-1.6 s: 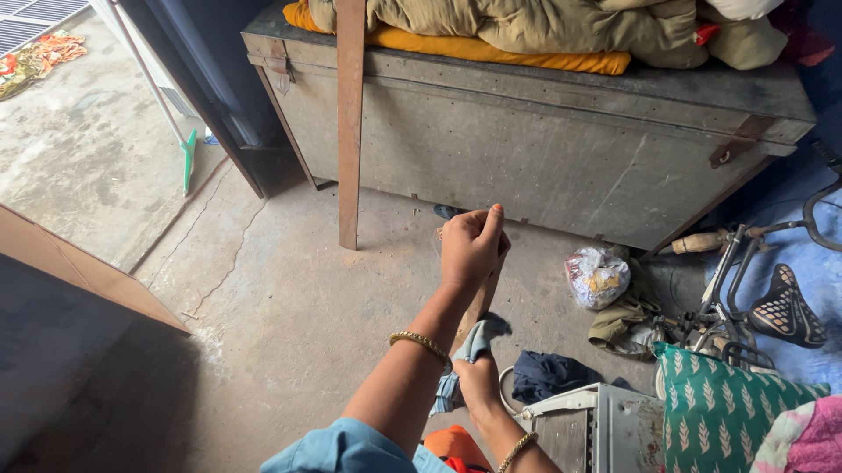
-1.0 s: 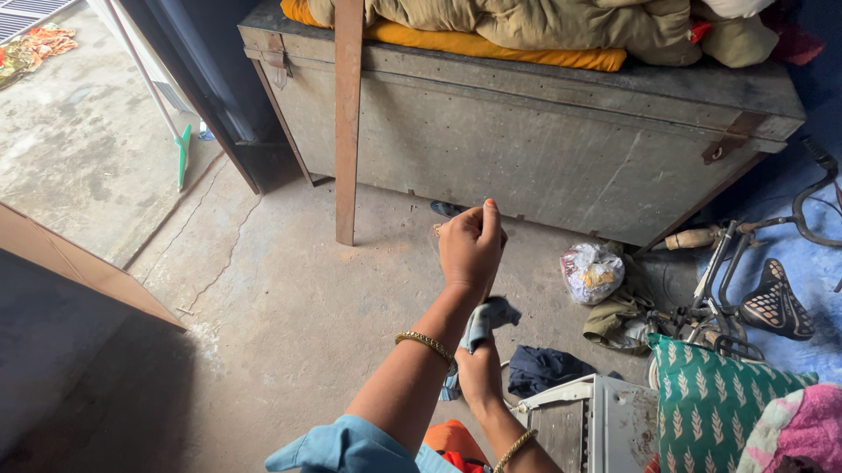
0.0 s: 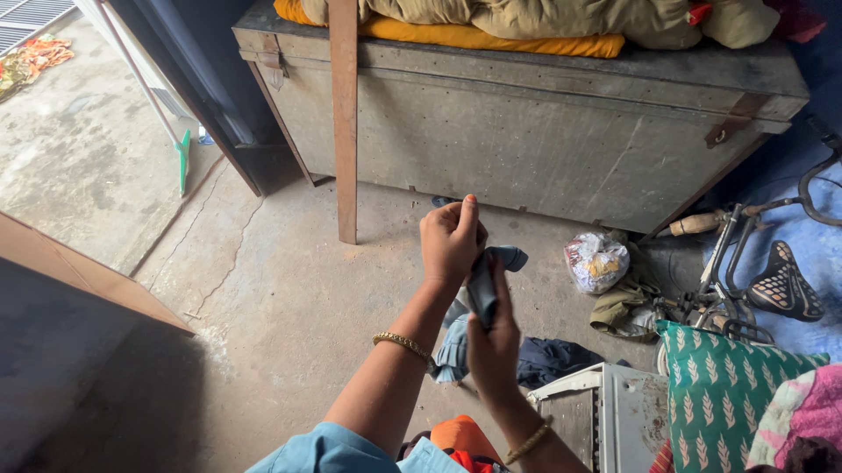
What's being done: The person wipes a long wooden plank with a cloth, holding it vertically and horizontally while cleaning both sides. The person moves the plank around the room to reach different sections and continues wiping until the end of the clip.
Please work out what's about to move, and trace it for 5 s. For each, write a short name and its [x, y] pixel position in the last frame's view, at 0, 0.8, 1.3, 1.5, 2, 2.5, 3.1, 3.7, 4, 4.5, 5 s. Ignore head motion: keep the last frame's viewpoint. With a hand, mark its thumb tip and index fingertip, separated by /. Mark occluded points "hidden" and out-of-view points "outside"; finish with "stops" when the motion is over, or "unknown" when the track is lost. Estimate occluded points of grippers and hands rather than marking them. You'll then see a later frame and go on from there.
short thick wooden plank: [479, 242] [457, 282] [455, 305] [455, 327] [443, 320] [441, 296] [471, 312] [473, 301] [462, 304] [447, 302] [444, 313]
blue denim cloth: [474, 302] [451, 348] [522, 293] [480, 225] [479, 263] [494, 272] [503, 279] [557, 279] [494, 289] [503, 345] [473, 356]
left hand: [472, 194]/[481, 229] [457, 203]/[464, 239] [426, 200]/[462, 212] [430, 203]/[474, 201] [430, 196]/[467, 215] [480, 209]/[442, 213] [534, 206]/[510, 252] [493, 213]/[478, 243] [486, 218]/[473, 245] [475, 204]/[434, 241] [492, 241]/[429, 180]
right hand: [478, 320]/[494, 268] [476, 321]/[493, 270] [544, 287]/[578, 235] [494, 285]/[507, 216] [491, 264]/[489, 249] [476, 292]/[495, 261] [491, 299]/[496, 271] [564, 273]/[575, 237] [491, 297]/[518, 259] [509, 330]/[519, 300] [477, 329]/[479, 304]

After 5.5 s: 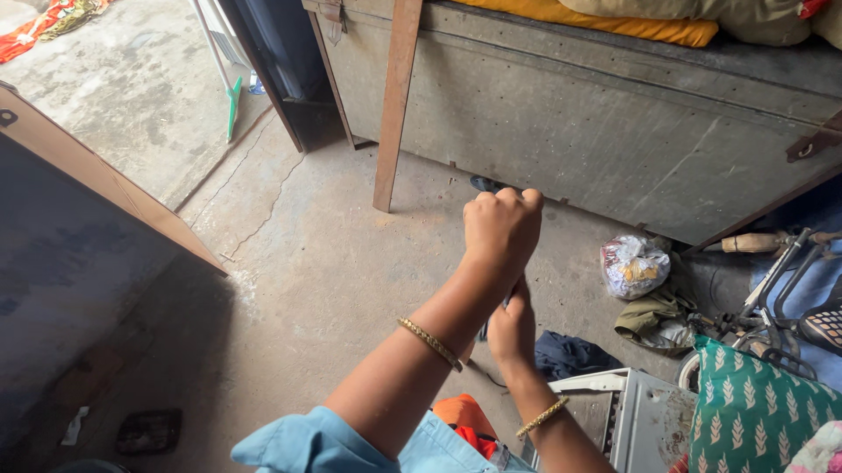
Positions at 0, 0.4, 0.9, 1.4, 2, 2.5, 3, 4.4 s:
short thick wooden plank: [470, 349] [480, 351] [457, 303] [456, 310] hidden hidden [490, 294] [476, 281]
blue denim cloth: [500, 309] [553, 281] [471, 337] [473, 343] [501, 318] [530, 276] [494, 320] [485, 310]
left hand: [523, 215]/[518, 210] [553, 247]/[556, 219] [481, 237]/[490, 236] [489, 240]/[499, 241] [513, 223]/[515, 222] [555, 213]/[515, 247] [537, 224]/[517, 245] [503, 206]/[496, 219]
right hand: [493, 284]/[513, 256] [544, 286]/[548, 264] [480, 314]/[482, 305] [481, 320]/[483, 309] [486, 320]/[503, 299] [464, 319]/[499, 282] [489, 322]/[511, 299] [491, 318]/[502, 293]

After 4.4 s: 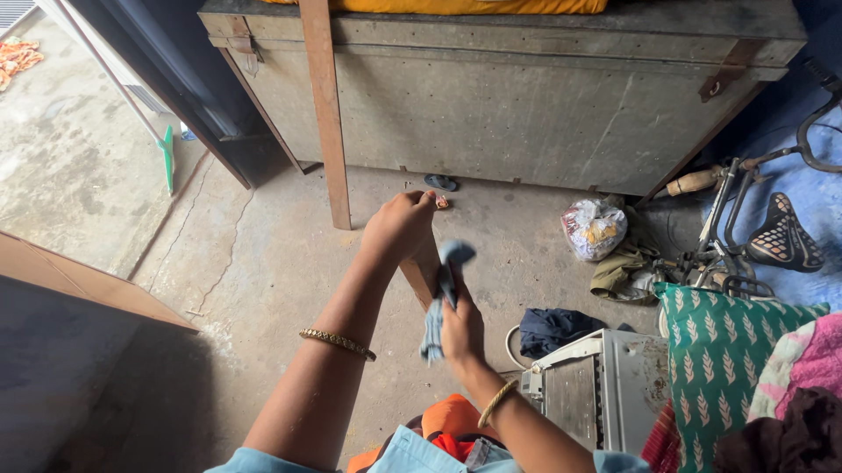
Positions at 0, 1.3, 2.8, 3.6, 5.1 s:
short thick wooden plank: [421, 269] [415, 292] [343, 302] [364, 296] [369, 294]
blue denim cloth: [442, 296] [438, 347] [401, 316] [422, 319] [439, 330]
left hand: [431, 192]/[430, 206] [431, 208]/[431, 218] [325, 213]/[347, 236] [344, 196]/[369, 222] [392, 257]/[369, 224]
right hand: [449, 303]/[456, 276] [449, 321]/[469, 280] [397, 277]/[411, 257] [424, 280]/[437, 261] [439, 288]/[454, 271]

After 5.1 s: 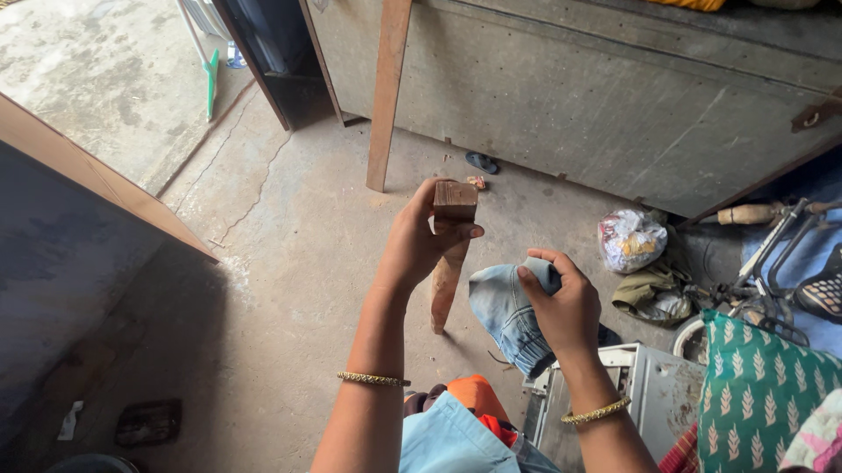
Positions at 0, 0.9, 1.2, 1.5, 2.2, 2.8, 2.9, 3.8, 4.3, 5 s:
short thick wooden plank: [449, 265] [433, 256] [436, 262] [437, 264] [416, 201] [474, 114] [491, 89] outside outside outside
blue denim cloth: [512, 311] [507, 309] [503, 307] [496, 306] [437, 281] [457, 220] [470, 196] [538, 45] [534, 40] [525, 35]
left hand: [479, 229]/[458, 191] [457, 206]/[418, 193] [464, 212]/[423, 199] [465, 211]/[425, 198] [435, 201]/[407, 189] [491, 101]/[461, 92] [507, 73]/[477, 69] outside outside outside
right hand: [519, 269]/[534, 253] [517, 266]/[529, 253] [509, 266]/[522, 253] [497, 266]/[512, 252] [428, 245]/[439, 225] [465, 177]/[474, 166] [477, 152]/[487, 141] [544, 5]/[552, 2] [535, 2]/outside outside/[543, 3]

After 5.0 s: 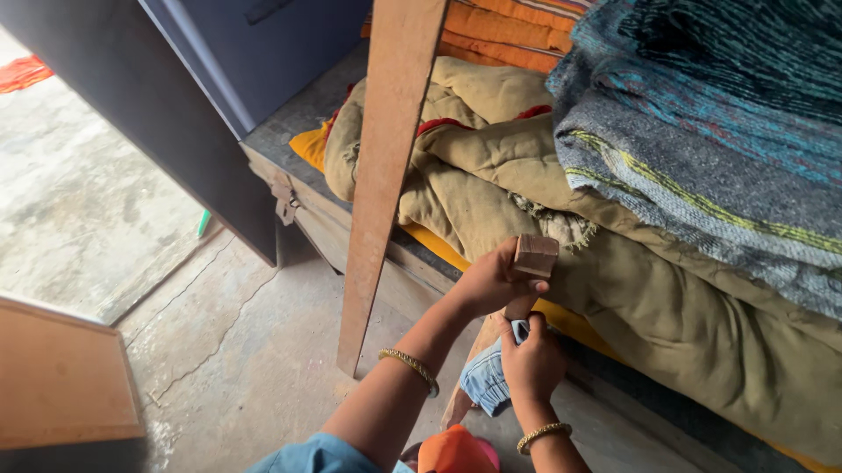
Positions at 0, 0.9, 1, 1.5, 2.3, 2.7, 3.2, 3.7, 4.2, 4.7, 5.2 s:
short thick wooden plank: [493, 328] [521, 322] [520, 322] [526, 311] hidden hidden hidden hidden hidden hidden hidden
long flat wooden plank: [385, 151] [385, 151] [385, 151] [385, 151] outside outside outside outside outside outside outside
blue denim cloth: [487, 374] [502, 378] [501, 378] [501, 389] [519, 236] [636, 188] [586, 160] [385, 161] outside outside outside
left hand: [549, 287]/[541, 252] [563, 293]/[564, 259] [562, 294]/[560, 261] [458, 218]/[453, 241] [464, 9]/outside outside [437, 3]/outside [250, 33]/[294, 15] [192, 86]/[249, 40] [163, 99]/[180, 40] outside
right hand: [500, 319]/[526, 326] [510, 324]/[539, 320] [511, 325]/[539, 324] [497, 345]/[530, 323] [602, 196]/[591, 192] [763, 158]/[746, 148] [682, 128]/[670, 121] [467, 28]/outside unknown

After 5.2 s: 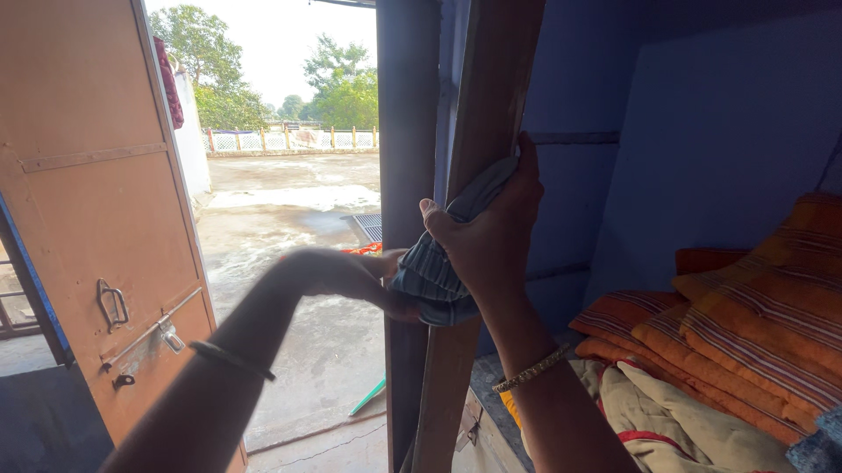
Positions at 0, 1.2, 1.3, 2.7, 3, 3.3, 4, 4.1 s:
long flat wooden plank: [471, 194] [441, 176] [450, 175] [380, 136] [362, 142] [315, 159] [320, 171] [329, 157]
blue denim cloth: [441, 263] [492, 268] [483, 244] [382, 245] [357, 273] [354, 358] [333, 307] [337, 275]
left hand: [415, 318]/[437, 254] [443, 81]/[468, 85] [446, 77]/[472, 83] [362, 86]/[335, 88] [347, 86]/[328, 121] [257, 93]/[272, 121] [291, 118]/[275, 121] [328, 123]/[290, 114]
right hand: [427, 209]/[527, 140] [544, 202]/[530, 212] [539, 165]/[524, 176] [440, 140]/[423, 152] [370, 198]/[410, 194] [375, 315]/[387, 304] [364, 227]/[379, 221] [358, 185]/[375, 188]

